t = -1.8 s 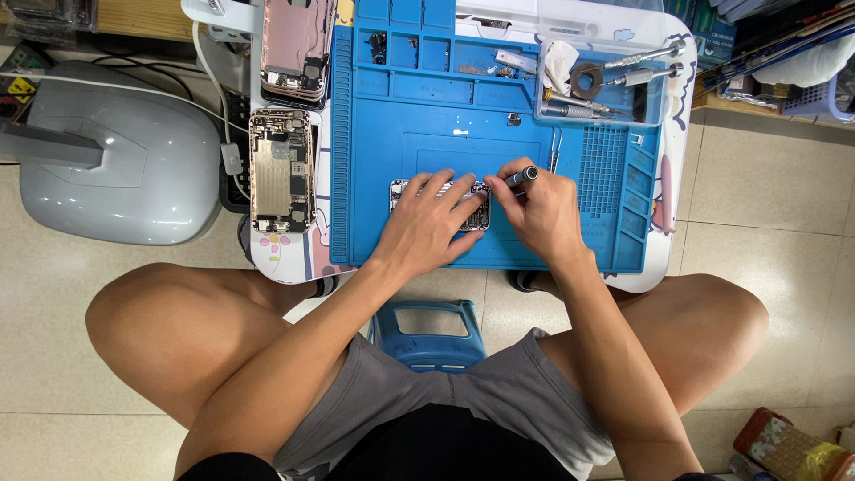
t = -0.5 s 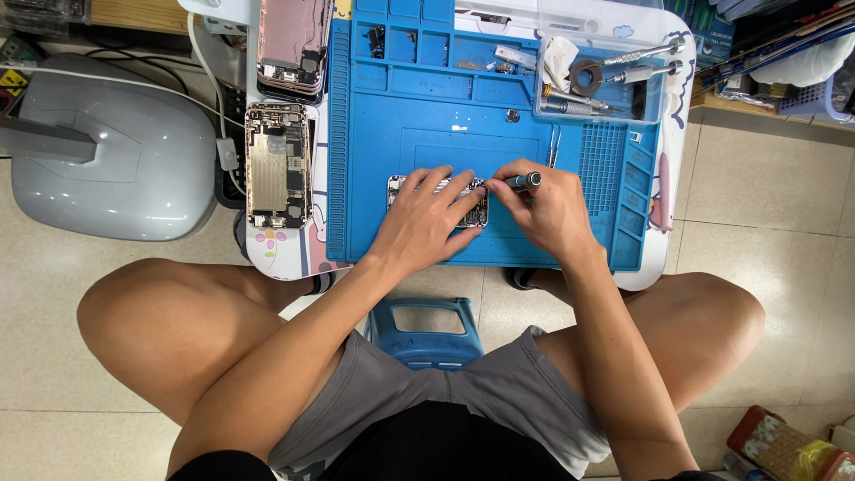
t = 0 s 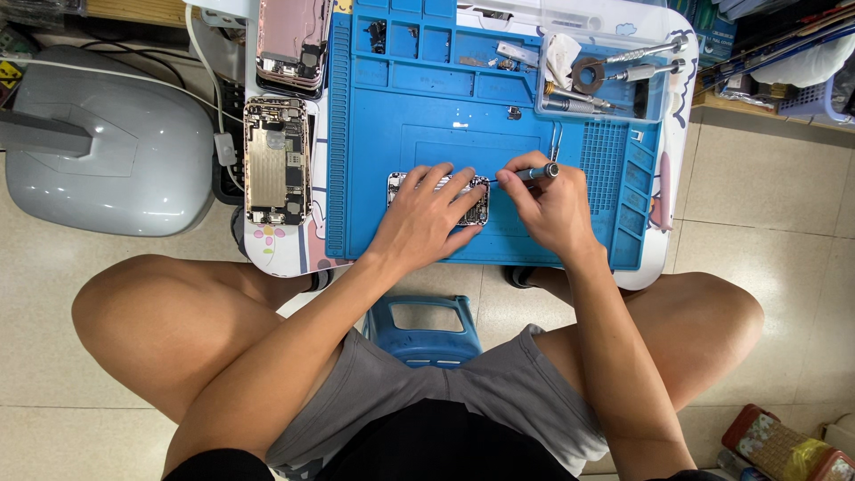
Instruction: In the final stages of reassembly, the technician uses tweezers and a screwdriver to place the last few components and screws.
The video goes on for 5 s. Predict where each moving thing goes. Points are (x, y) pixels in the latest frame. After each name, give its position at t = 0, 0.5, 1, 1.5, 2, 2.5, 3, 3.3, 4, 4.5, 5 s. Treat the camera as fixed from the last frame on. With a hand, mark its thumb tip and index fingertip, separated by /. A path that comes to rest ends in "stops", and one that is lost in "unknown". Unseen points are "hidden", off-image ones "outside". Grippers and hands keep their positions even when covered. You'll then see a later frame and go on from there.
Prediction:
blue precision screwdriver: (526, 175) (558, 161) (556, 165) (545, 178) (546, 179) (548, 179) (547, 183) (548, 181) (546, 174) (520, 169) (514, 169)
left hand: (480, 226)/(480, 192) (479, 227)/(482, 194) (480, 228)/(484, 188) (485, 194)/(487, 184) (486, 192)/(487, 185) (486, 193)/(488, 188) (484, 193)/(490, 190) (484, 196)/(492, 192) (481, 231)/(479, 191) stops
right hand: (502, 170)/(505, 177) (524, 158)/(527, 158) (523, 163)/(524, 161) (518, 173)/(513, 175) (517, 173)/(514, 177) (519, 173)/(518, 177) (514, 178)/(515, 182) (513, 179)/(514, 182) (516, 166)/(522, 174) (492, 168)/(503, 175) (489, 168)/(501, 174)

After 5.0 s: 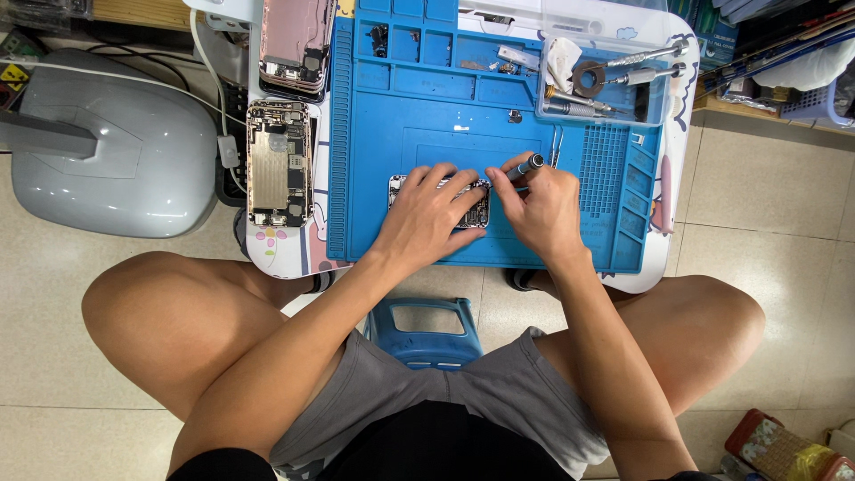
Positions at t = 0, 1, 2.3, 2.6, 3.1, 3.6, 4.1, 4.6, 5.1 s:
right hand: (491, 169)/(503, 176) (487, 173)/(499, 176) (517, 162)/(521, 148) (500, 173)/(496, 167) (512, 166)/(507, 159) (505, 173)/(499, 169) (502, 170)/(506, 170) (497, 168)/(492, 148) (502, 170)/(499, 163)

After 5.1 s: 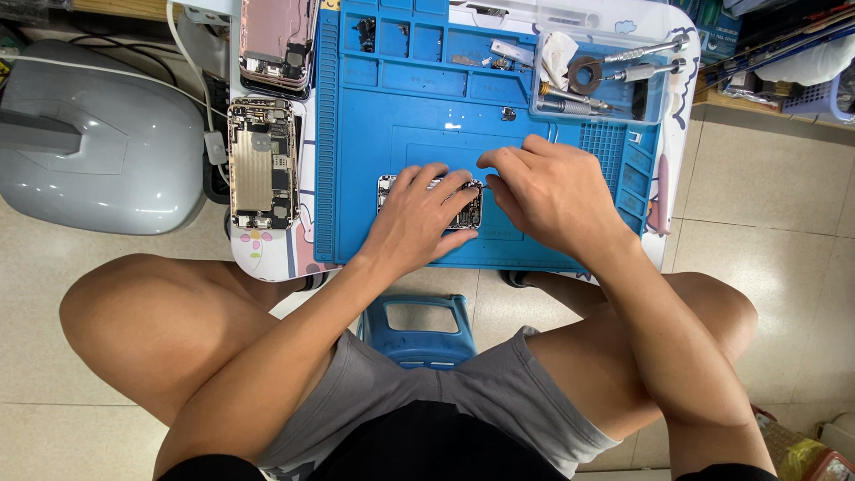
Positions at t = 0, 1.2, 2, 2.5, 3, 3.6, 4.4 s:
right hand: (495, 172)/(492, 165) (501, 168)/(500, 166) (502, 171)/(507, 181) (495, 167)/(493, 167) (499, 173)/(498, 169) (493, 172)/(503, 178) (493, 175)/(495, 175)

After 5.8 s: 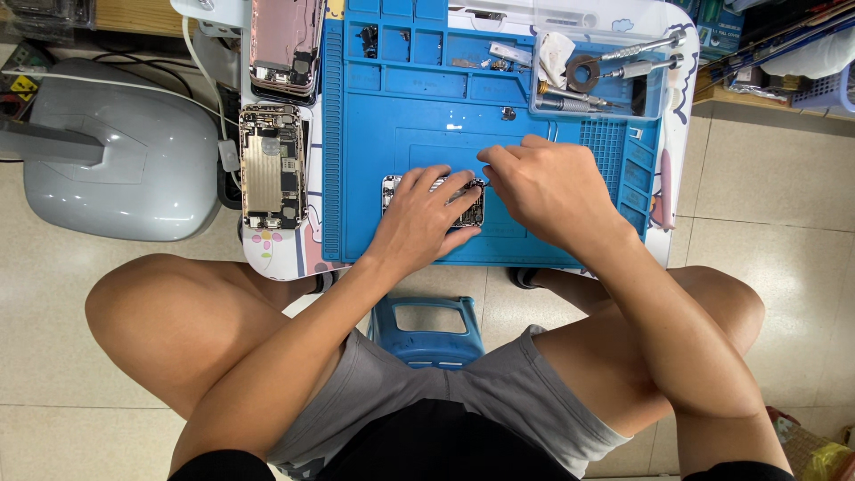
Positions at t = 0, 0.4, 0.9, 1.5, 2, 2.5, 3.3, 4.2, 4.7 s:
right hand: (496, 167)/(498, 170) (492, 168)/(497, 173) (488, 166)/(501, 180) (494, 172)/(500, 177) (493, 173)/(497, 183) (501, 165)/(495, 152) (489, 173)/(494, 180) (496, 174)/(495, 169) (505, 170)/(503, 162)

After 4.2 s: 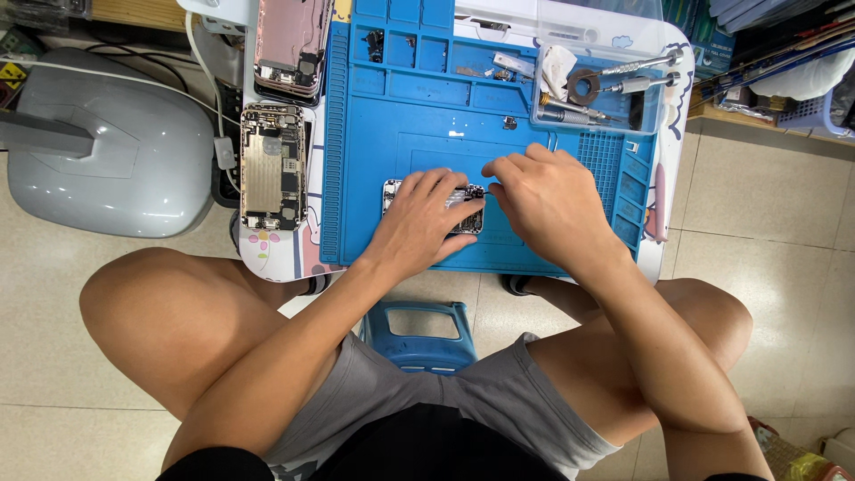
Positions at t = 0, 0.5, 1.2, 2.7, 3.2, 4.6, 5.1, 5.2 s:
blue precision screwdriver: hidden (506, 192) (595, 200) (556, 172) (544, 183) (567, 207) stops
left hand: (474, 237)/(476, 205) (474, 236)/(477, 197) (478, 235)/(477, 199) (469, 146)/(462, 136) (453, 112)/(454, 117) (479, 187)/(490, 189) (486, 188)/(496, 188) (487, 188)/(496, 189)
right hand: (499, 183)/(498, 177) (508, 179)/(506, 171) (585, 189)/(594, 184) (557, 165)/(540, 157) (541, 175)/(524, 170) (524, 196)/(529, 192) stops

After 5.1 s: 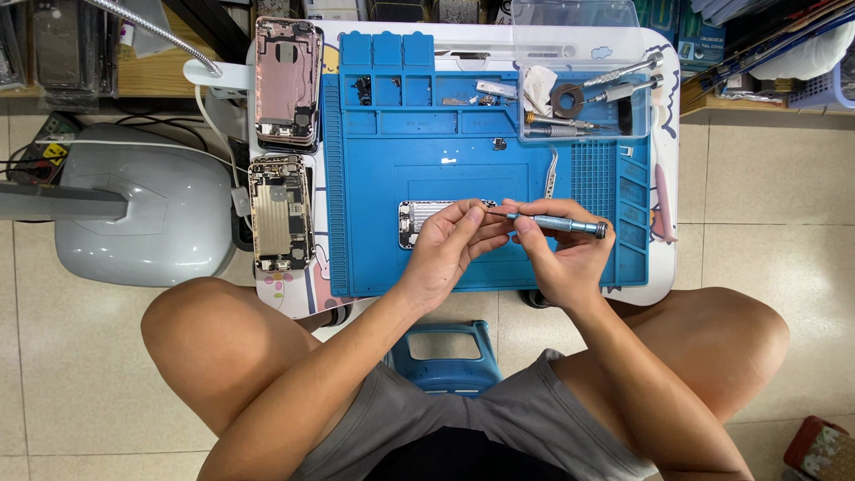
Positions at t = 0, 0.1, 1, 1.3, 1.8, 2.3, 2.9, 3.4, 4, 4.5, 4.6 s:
blue precision screwdriver: (554, 223) (554, 223) (549, 193) (531, 189) (526, 195) (525, 197) (520, 197) (518, 196) (512, 202) (507, 202) hidden
left hand: (478, 211)/(489, 210) (480, 211)/(489, 211) (489, 262)/(481, 226) (486, 258)/(481, 221) (486, 255)/(482, 215) stops
right hand: (512, 215)/(519, 211) (513, 216)/(519, 209) (517, 184)/(518, 193) (507, 186)/(510, 195) (503, 193)/(508, 199) (500, 196)/(506, 199) (496, 195)/(501, 196) (525, 176)/(518, 173) (519, 182)/(504, 180) (508, 184)/(509, 187) (502, 189)/(502, 184)

